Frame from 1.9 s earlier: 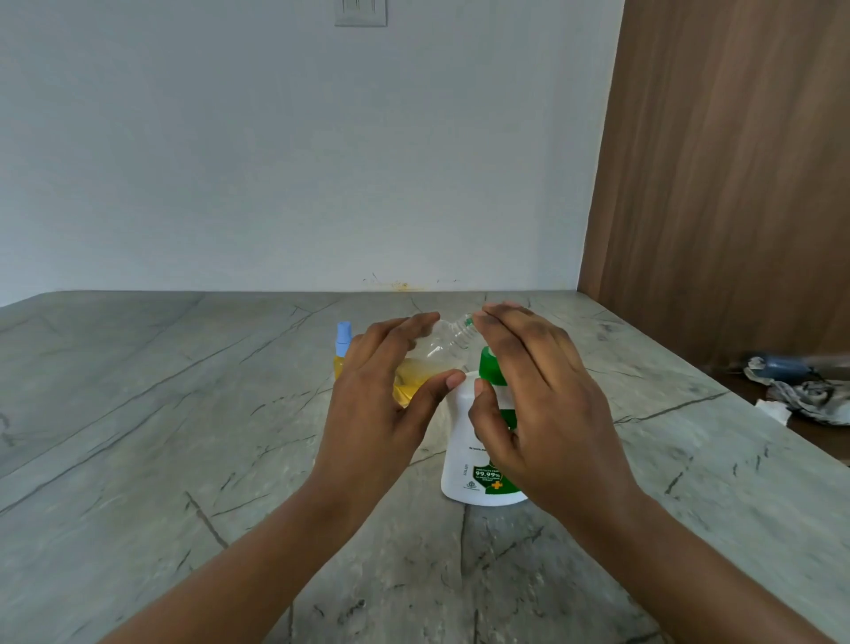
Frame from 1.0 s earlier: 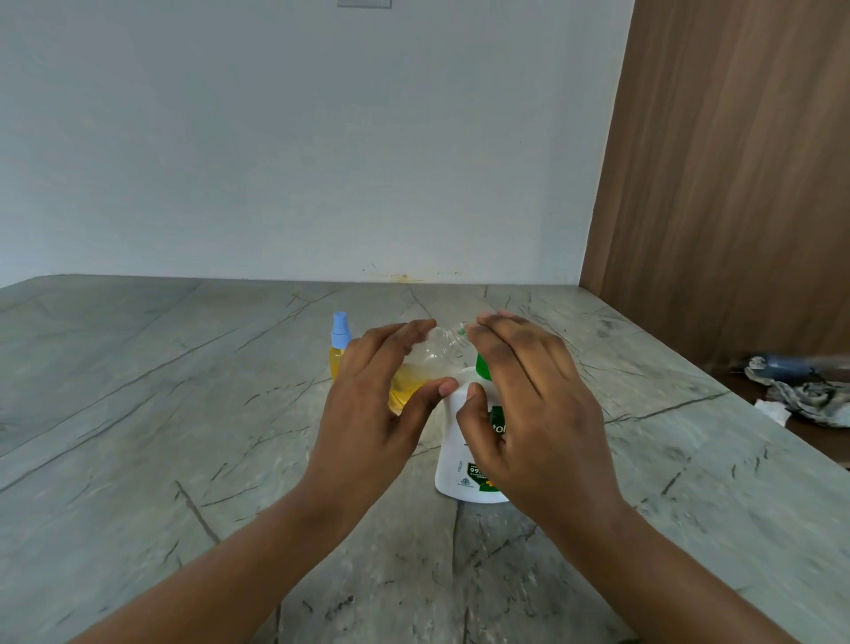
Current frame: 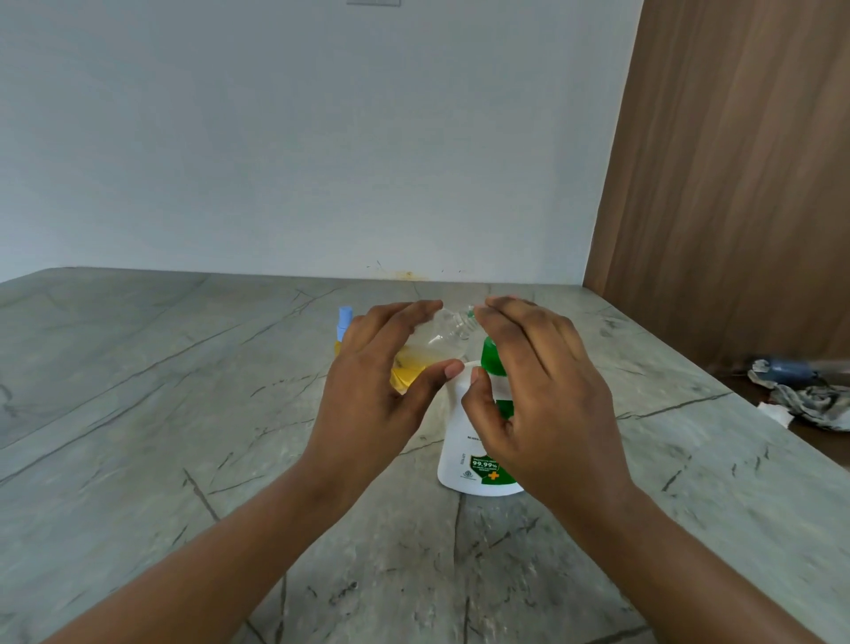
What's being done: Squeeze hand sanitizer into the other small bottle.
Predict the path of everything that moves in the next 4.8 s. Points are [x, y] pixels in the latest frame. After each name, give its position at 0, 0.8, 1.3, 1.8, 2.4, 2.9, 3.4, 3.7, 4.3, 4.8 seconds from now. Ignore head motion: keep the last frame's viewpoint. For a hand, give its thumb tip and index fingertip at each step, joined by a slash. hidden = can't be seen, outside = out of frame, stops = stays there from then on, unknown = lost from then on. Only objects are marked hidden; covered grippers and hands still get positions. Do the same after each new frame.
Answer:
right hand: [482, 360]/[489, 310] [486, 356]/[488, 302] [465, 382]/[487, 305] [465, 392]/[483, 320] [474, 363]/[487, 300] [470, 387]/[484, 319] [477, 367]/[487, 303] [479, 361]/[491, 296] [472, 380]/[483, 324] [483, 358]/[490, 302]

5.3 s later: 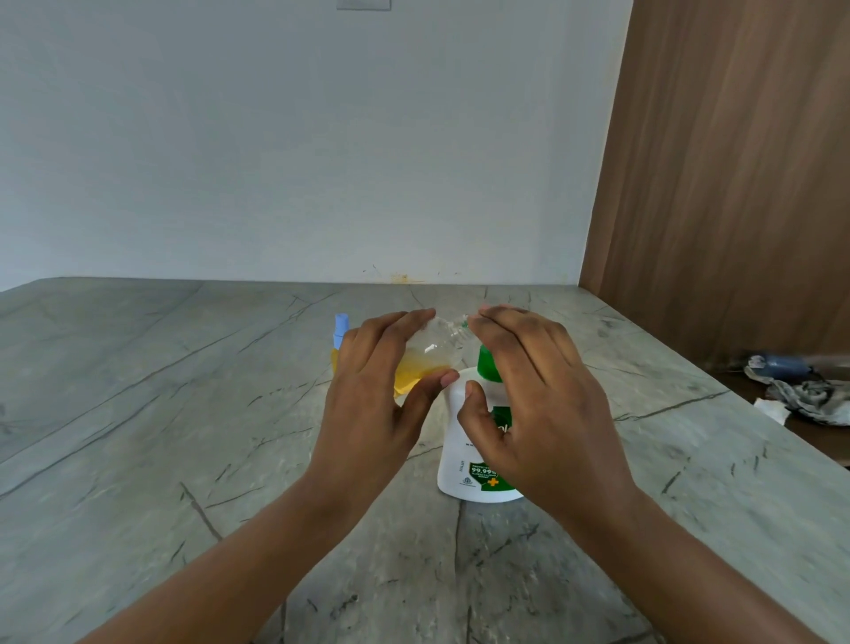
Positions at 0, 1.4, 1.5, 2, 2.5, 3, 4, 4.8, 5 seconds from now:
right hand: [471, 375]/[479, 319] [463, 381]/[482, 318] [466, 380]/[481, 323] [478, 361]/[483, 310] [471, 372]/[485, 304] [455, 394]/[479, 323] [457, 379]/[482, 306] [463, 373]/[485, 306] [467, 368]/[487, 303]

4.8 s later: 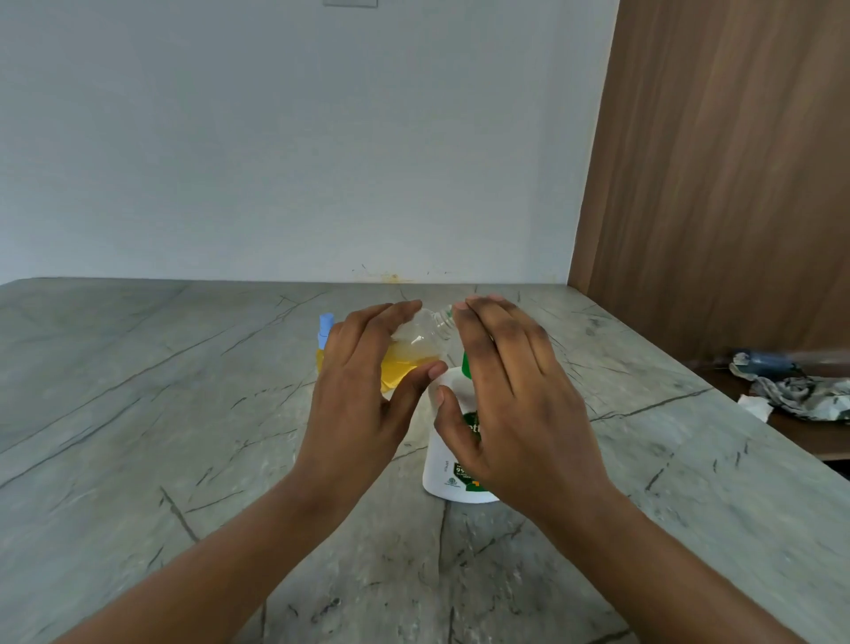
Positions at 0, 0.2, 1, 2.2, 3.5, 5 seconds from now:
right hand: [446, 374]/[468, 306] [450, 369]/[470, 304] [445, 390]/[466, 323] [447, 385]/[465, 319] [429, 372]/[462, 311] [448, 362]/[463, 311]

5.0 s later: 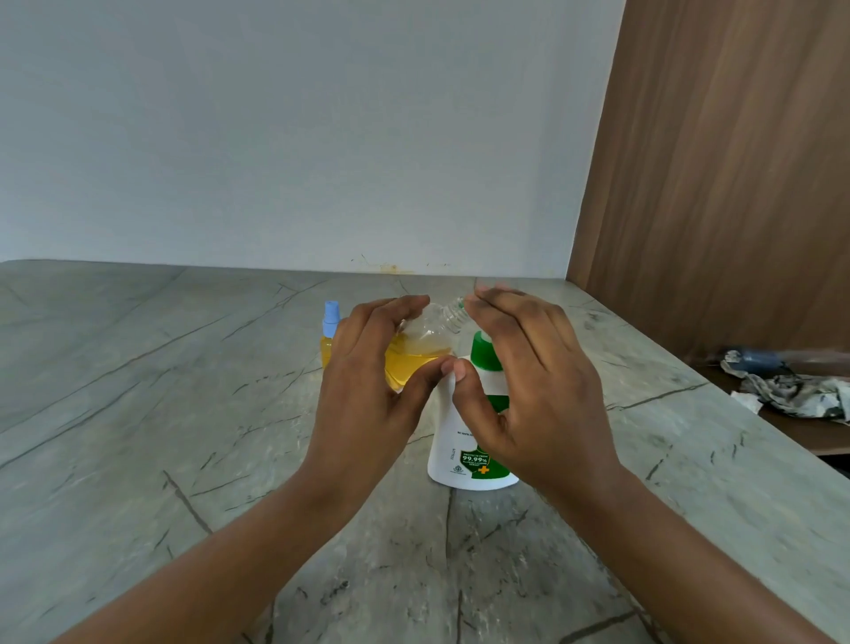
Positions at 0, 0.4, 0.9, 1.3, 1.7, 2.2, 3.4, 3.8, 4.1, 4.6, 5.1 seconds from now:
right hand: [462, 348]/[476, 298] [469, 355]/[475, 315] [465, 346]/[480, 295] [449, 358]/[473, 294] [448, 376]/[471, 310] [462, 360]/[479, 294] [461, 362]/[474, 309] [463, 355]/[476, 293] [464, 354]/[478, 293] [468, 359]/[474, 312] [468, 349]/[476, 298]

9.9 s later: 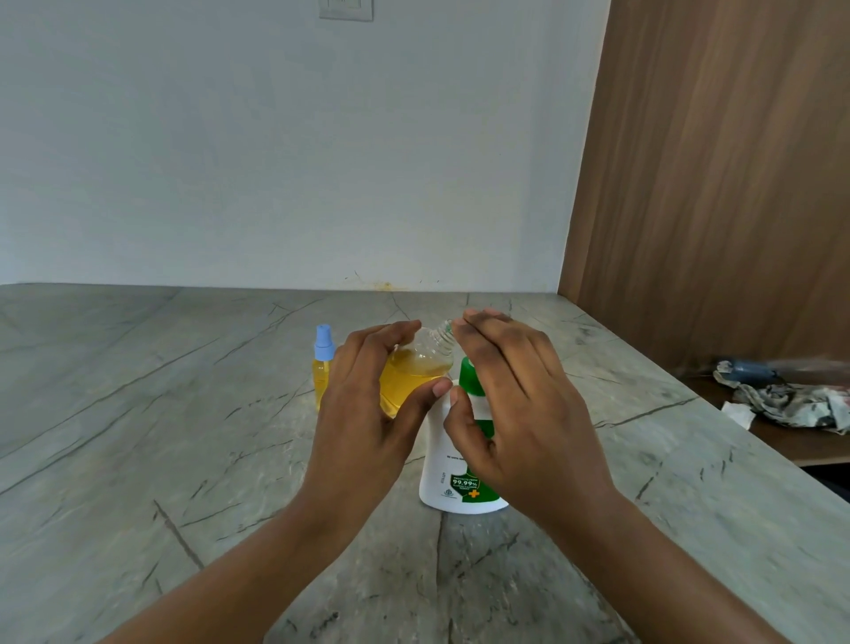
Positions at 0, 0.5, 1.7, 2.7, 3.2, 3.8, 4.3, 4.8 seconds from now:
right hand: [457, 375]/[466, 319] [459, 390]/[462, 338] [447, 395]/[462, 329] [455, 372]/[463, 322] [442, 398]/[462, 332] [447, 376]/[459, 325] [460, 371]/[460, 324] [455, 385]/[461, 340]

